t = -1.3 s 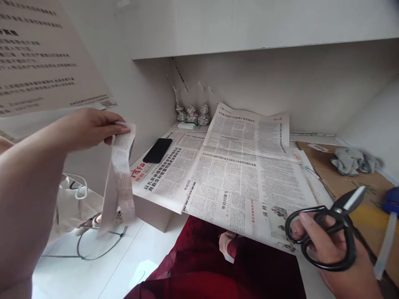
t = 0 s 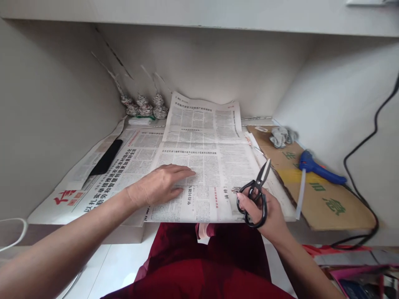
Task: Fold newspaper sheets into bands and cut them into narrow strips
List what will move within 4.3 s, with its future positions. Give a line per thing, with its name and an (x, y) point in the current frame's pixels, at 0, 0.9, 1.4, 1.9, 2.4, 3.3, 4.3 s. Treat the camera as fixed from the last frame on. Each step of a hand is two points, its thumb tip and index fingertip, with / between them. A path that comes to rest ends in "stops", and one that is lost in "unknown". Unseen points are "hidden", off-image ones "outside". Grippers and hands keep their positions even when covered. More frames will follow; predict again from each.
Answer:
black-handled scissors: (256, 193) (271, 191) (271, 171) (274, 162) (278, 165) stops
left hand: (179, 187)/(196, 174) (174, 176)/(196, 167) (173, 175)/(185, 169) (174, 181)/(184, 173) (176, 179)/(184, 175) (176, 183)/(183, 180) (177, 179)/(181, 178)
right hand: (239, 195)/(245, 202) (254, 192)/(261, 201) (270, 180)/(277, 185) (275, 165)/(280, 165) (230, 193)/(222, 177) (237, 189)/(227, 182) (235, 188)/(228, 184)

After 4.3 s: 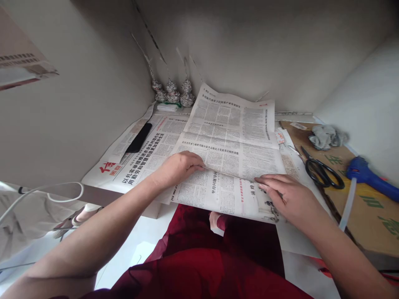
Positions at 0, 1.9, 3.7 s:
left hand: (203, 167)/(206, 167) (155, 201)/(150, 207) (189, 168)/(184, 169)
right hand: (264, 185)/(255, 180) (264, 186)/(255, 182) (275, 185)/(280, 196)

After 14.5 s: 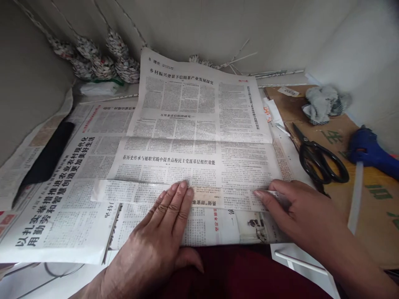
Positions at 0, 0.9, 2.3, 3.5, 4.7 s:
newspaper sheet: (198, 140) (195, 139) (189, 143) (186, 147) (189, 147)
left hand: (204, 262)/(195, 194) (210, 254)/(217, 198) (191, 218)/(207, 194) (173, 261)/(164, 195) (134, 194)/(124, 181)
right hand: (258, 192)/(279, 207) (273, 186)/(276, 187) (179, 263)/(205, 193) (176, 266)/(176, 212) (184, 242)/(173, 208)

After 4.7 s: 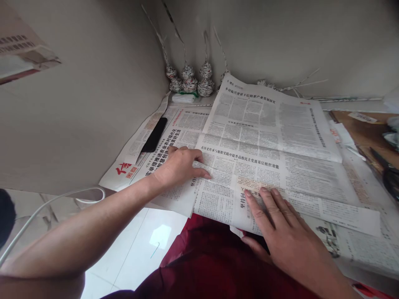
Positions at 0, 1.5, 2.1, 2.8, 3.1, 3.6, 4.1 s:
left hand: (212, 175)/(201, 165) (226, 238)/(224, 177) (244, 246)/(240, 185) (257, 254)/(252, 190) (259, 262)/(245, 190) (206, 187)/(209, 174) (182, 165)/(195, 161)
right hand: (245, 228)/(247, 193) (247, 228)/(248, 194) (255, 227)/(263, 194) (285, 239)/(298, 204) (262, 238)/(271, 200) (338, 240)/(349, 217) (354, 235)/(331, 223)

